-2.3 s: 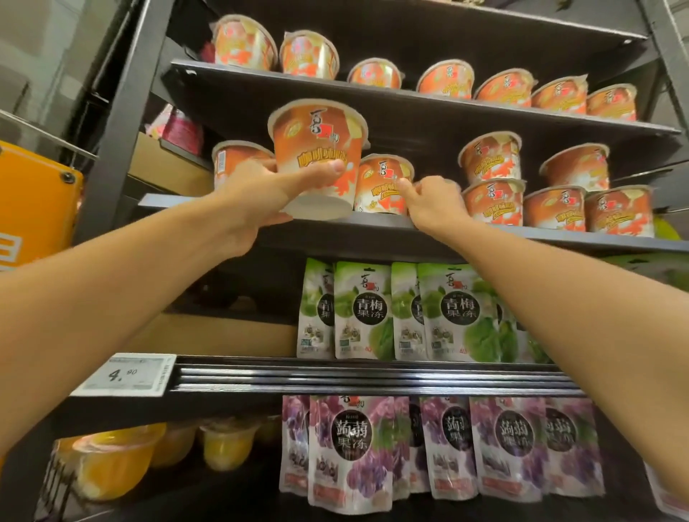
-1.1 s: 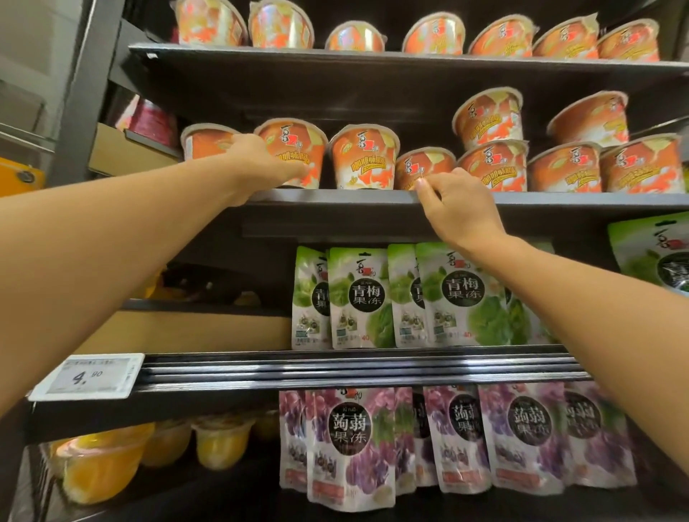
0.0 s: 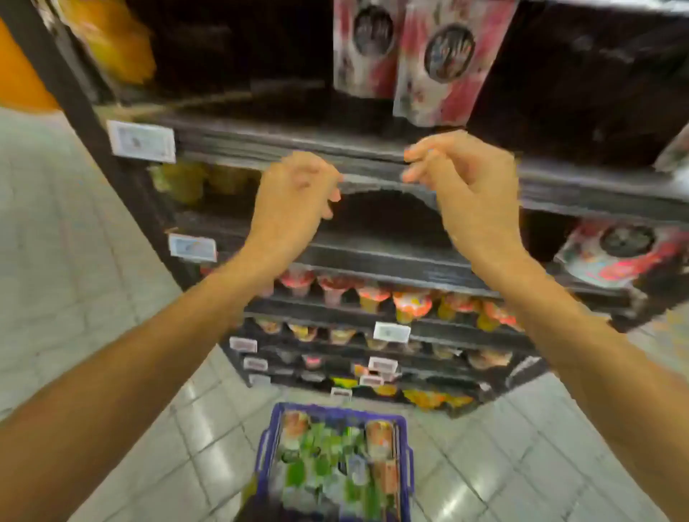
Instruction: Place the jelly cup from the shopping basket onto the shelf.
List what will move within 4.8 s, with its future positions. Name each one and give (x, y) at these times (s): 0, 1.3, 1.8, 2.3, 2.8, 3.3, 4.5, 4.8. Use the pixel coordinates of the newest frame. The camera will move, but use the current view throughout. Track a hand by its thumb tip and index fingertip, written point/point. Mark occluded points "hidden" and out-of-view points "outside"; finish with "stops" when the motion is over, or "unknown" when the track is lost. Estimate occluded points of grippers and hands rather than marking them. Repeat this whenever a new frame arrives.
orange jelly cup: (294, 428) (304, 422) (317, 419) (314, 365) (254, 226) hidden hidden hidden
orange jelly cup: (379, 439) (376, 431) (360, 424) (386, 378) (445, 242) hidden hidden hidden
left hand: (330, 173)/(337, 182) (314, 431)/(293, 429) (325, 427)/(321, 428) (317, 367)/(315, 362) (295, 257)/(289, 219) unknown
right hand: (429, 155)/(406, 156) (373, 431)/(381, 437) (356, 424)/(359, 428) (393, 383)/(381, 377) (445, 245)/(421, 220) unknown

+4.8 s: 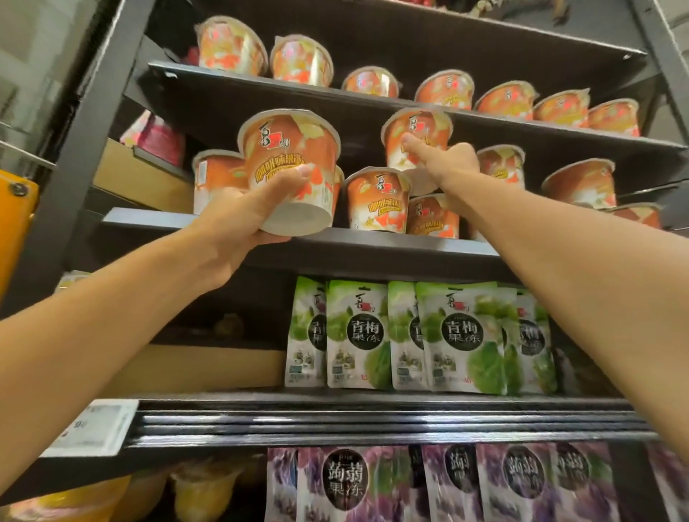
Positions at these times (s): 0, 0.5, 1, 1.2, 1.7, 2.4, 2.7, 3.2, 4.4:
orange jelly cup: (290, 172) (294, 174) (337, 86) (353, 109) (344, 133) stops
orange jelly cup: (418, 147) (408, 158) stops
left hand: (316, 175)/(294, 177) (321, 181)/(298, 183) (361, 88)/(328, 103) (377, 106)/(333, 119) (368, 142)/(319, 137) (389, 296)/(386, 319) outside unknown
right hand: (404, 129)/(439, 150) (402, 148)/(432, 168) (429, 212)/(437, 243) (428, 210)/(434, 241) (432, 211)/(435, 243) (438, 265)/(438, 241) outside unknown

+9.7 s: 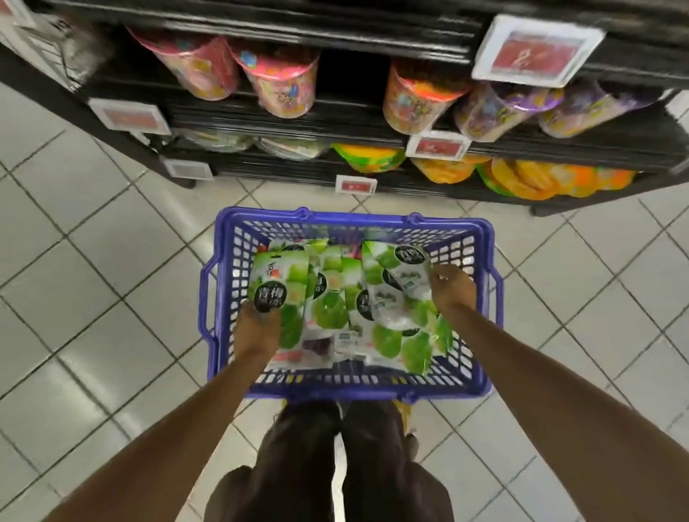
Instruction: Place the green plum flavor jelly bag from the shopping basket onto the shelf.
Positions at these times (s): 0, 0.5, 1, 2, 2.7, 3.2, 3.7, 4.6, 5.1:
green plum jelly bag: (276, 298) (296, 301) (324, 265) hidden hidden hidden hidden hidden hidden
green plum jelly bag: (397, 282) (399, 283) (543, 285) hidden hidden hidden hidden hidden hidden
left hand: (271, 311)/(263, 311) (305, 295)/(267, 304) (362, 294)/(317, 267) unknown
right hand: (434, 273)/(435, 275) (402, 279)/(427, 270) (555, 352)/(537, 288) unknown

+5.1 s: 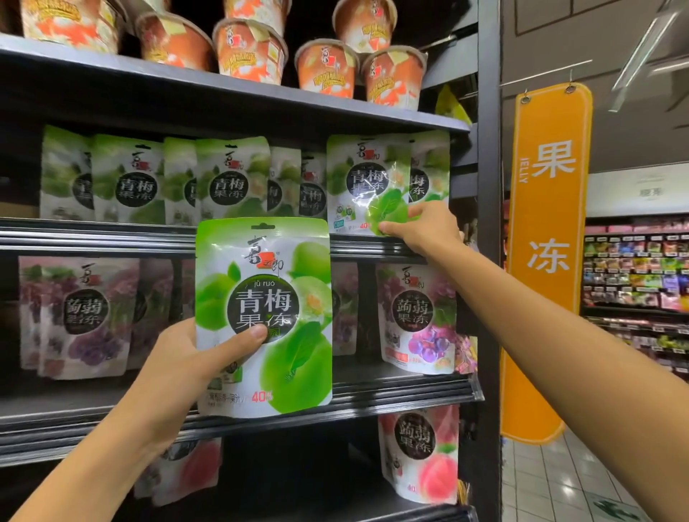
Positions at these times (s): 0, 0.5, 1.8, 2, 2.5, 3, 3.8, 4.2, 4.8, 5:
green plum jelly bag: (264, 316) (291, 247) (329, 174) (331, 175) (331, 158) stops
green plum jelly bag: (369, 185) (385, 179) stops
left hand: (266, 336)/(265, 321) (289, 256)/(292, 261) (332, 236)/(329, 205) (334, 239)/(332, 208) (325, 245)/(329, 228) (206, 466)/(229, 467) unknown
right hand: (379, 217)/(404, 218) (378, 194)/(380, 208) (358, 208)/(371, 201) (362, 212)/(373, 206) (364, 217)/(368, 218) (317, 414)/(316, 421) outside outside unknown

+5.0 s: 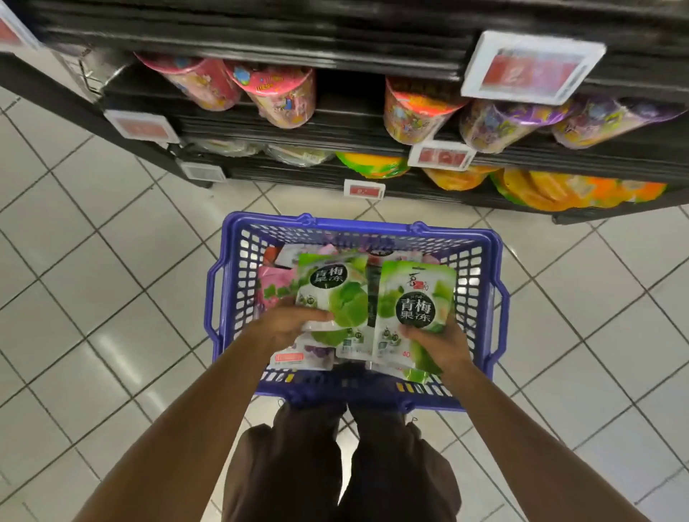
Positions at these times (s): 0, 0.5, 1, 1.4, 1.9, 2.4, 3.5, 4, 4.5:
green plum jelly bag: (332, 296) (439, 188) hidden hidden hidden hidden hidden hidden hidden
left hand: (332, 322)/(322, 308) (339, 497)/(293, 131) unknown

